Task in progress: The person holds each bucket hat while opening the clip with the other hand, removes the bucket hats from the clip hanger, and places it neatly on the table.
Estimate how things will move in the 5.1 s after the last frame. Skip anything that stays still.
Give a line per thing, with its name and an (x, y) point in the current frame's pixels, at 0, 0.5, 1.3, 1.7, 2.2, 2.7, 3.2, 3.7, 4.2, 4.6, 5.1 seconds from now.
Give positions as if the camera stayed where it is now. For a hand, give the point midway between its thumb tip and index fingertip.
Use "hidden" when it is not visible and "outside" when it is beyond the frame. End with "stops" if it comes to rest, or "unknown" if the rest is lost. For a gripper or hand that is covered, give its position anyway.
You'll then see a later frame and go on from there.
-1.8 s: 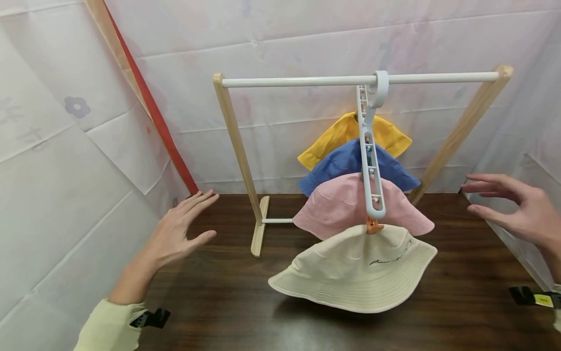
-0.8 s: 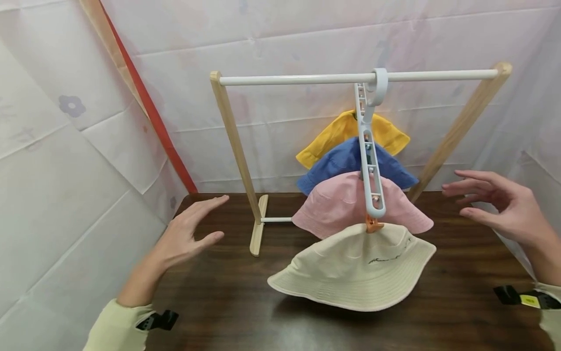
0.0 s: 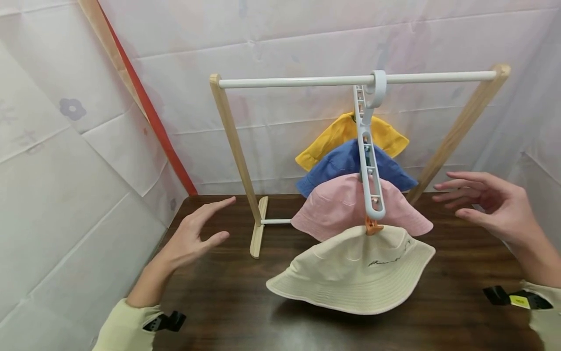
left hand: (224, 217) (229, 219) (239, 221) (247, 220) (255, 224) (261, 225) (270, 226) (279, 227) (284, 232) (290, 237) (301, 243)
right hand: (444, 195) (436, 194) (426, 199) (423, 202) (414, 209) (408, 213) (401, 213) (393, 210) (389, 213) (384, 215) (380, 215)

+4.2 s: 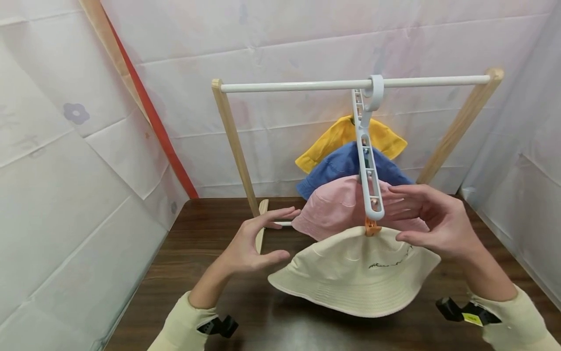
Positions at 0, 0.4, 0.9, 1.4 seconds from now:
left hand: (285, 233) (291, 238) (302, 244) (307, 248)
right hand: (388, 214) (382, 215) (379, 215) (376, 216)

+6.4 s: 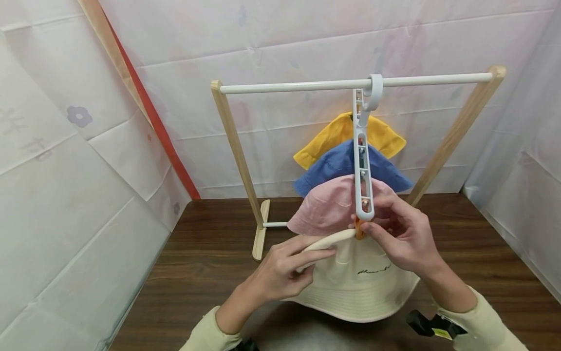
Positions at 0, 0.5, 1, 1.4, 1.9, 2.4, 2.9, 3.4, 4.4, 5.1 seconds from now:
cream bucket hat: (351, 276) (348, 276) (344, 275) (342, 277) (341, 279) (337, 282) (330, 281) (327, 280) (324, 273) (313, 267)
white clip hanger: (362, 150) (362, 150) (362, 150) (363, 150) (362, 150) (362, 149) (362, 150) (363, 149) (370, 146) (349, 142)
left hand: (315, 260) (311, 260) (307, 261) (303, 262) (302, 265) (297, 266) (292, 266) (288, 265) (285, 259) (276, 255)
right hand: (355, 218) (356, 216) (356, 217) (356, 216) (355, 218) (352, 219) (352, 220) (353, 213) (359, 217) (372, 218)

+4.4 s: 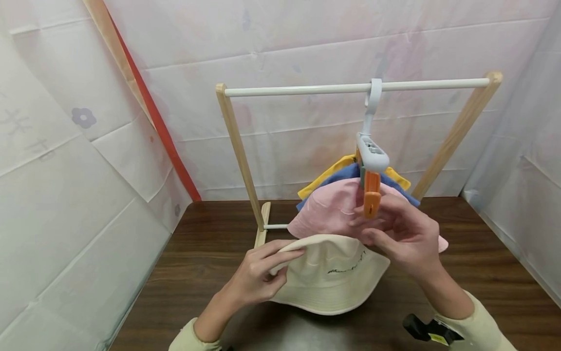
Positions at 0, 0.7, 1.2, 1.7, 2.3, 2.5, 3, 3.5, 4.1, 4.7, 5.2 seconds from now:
cream bucket hat: (324, 273) (314, 267) (308, 265) (304, 264) (299, 261) (300, 261) (296, 260) (289, 258) (282, 258) (279, 260) (277, 263)
white clip hanger: (370, 148) (349, 143) stops
left hand: (286, 259) (277, 255) (271, 254) (266, 251) (261, 248) (262, 249) (257, 247) (249, 246) (243, 246) stops
right hand: (360, 217) (372, 218) (382, 216) (390, 209) (399, 205) (404, 207) (403, 206) (402, 203) (399, 203) (394, 206) (387, 208)

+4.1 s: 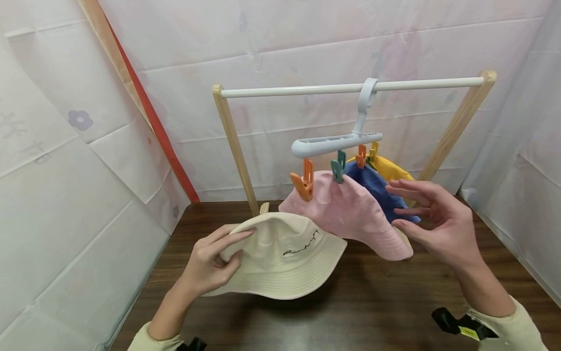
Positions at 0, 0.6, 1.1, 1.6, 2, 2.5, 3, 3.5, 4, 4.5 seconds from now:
cream bucket hat: (276, 255) (273, 257) (272, 261) (271, 262) (269, 262) (266, 263) (263, 264) (260, 263) (257, 265) (255, 269)
right hand: (392, 202) (387, 205) (380, 207) (370, 209) (367, 214) (364, 218) stops

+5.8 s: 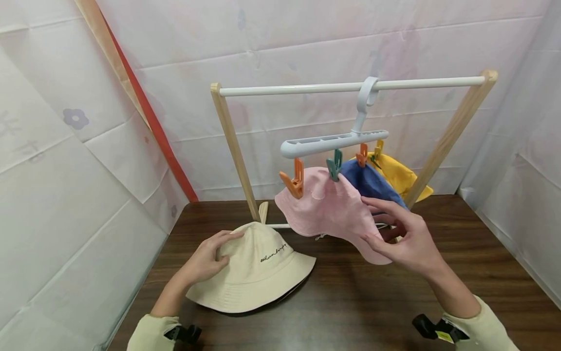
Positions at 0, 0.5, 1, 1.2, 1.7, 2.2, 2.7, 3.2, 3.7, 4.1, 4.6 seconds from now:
left hand: (227, 247) (228, 248) (227, 247) (227, 246) (228, 244) (230, 237) (236, 234) (241, 231) (244, 227) (247, 223) (256, 218)

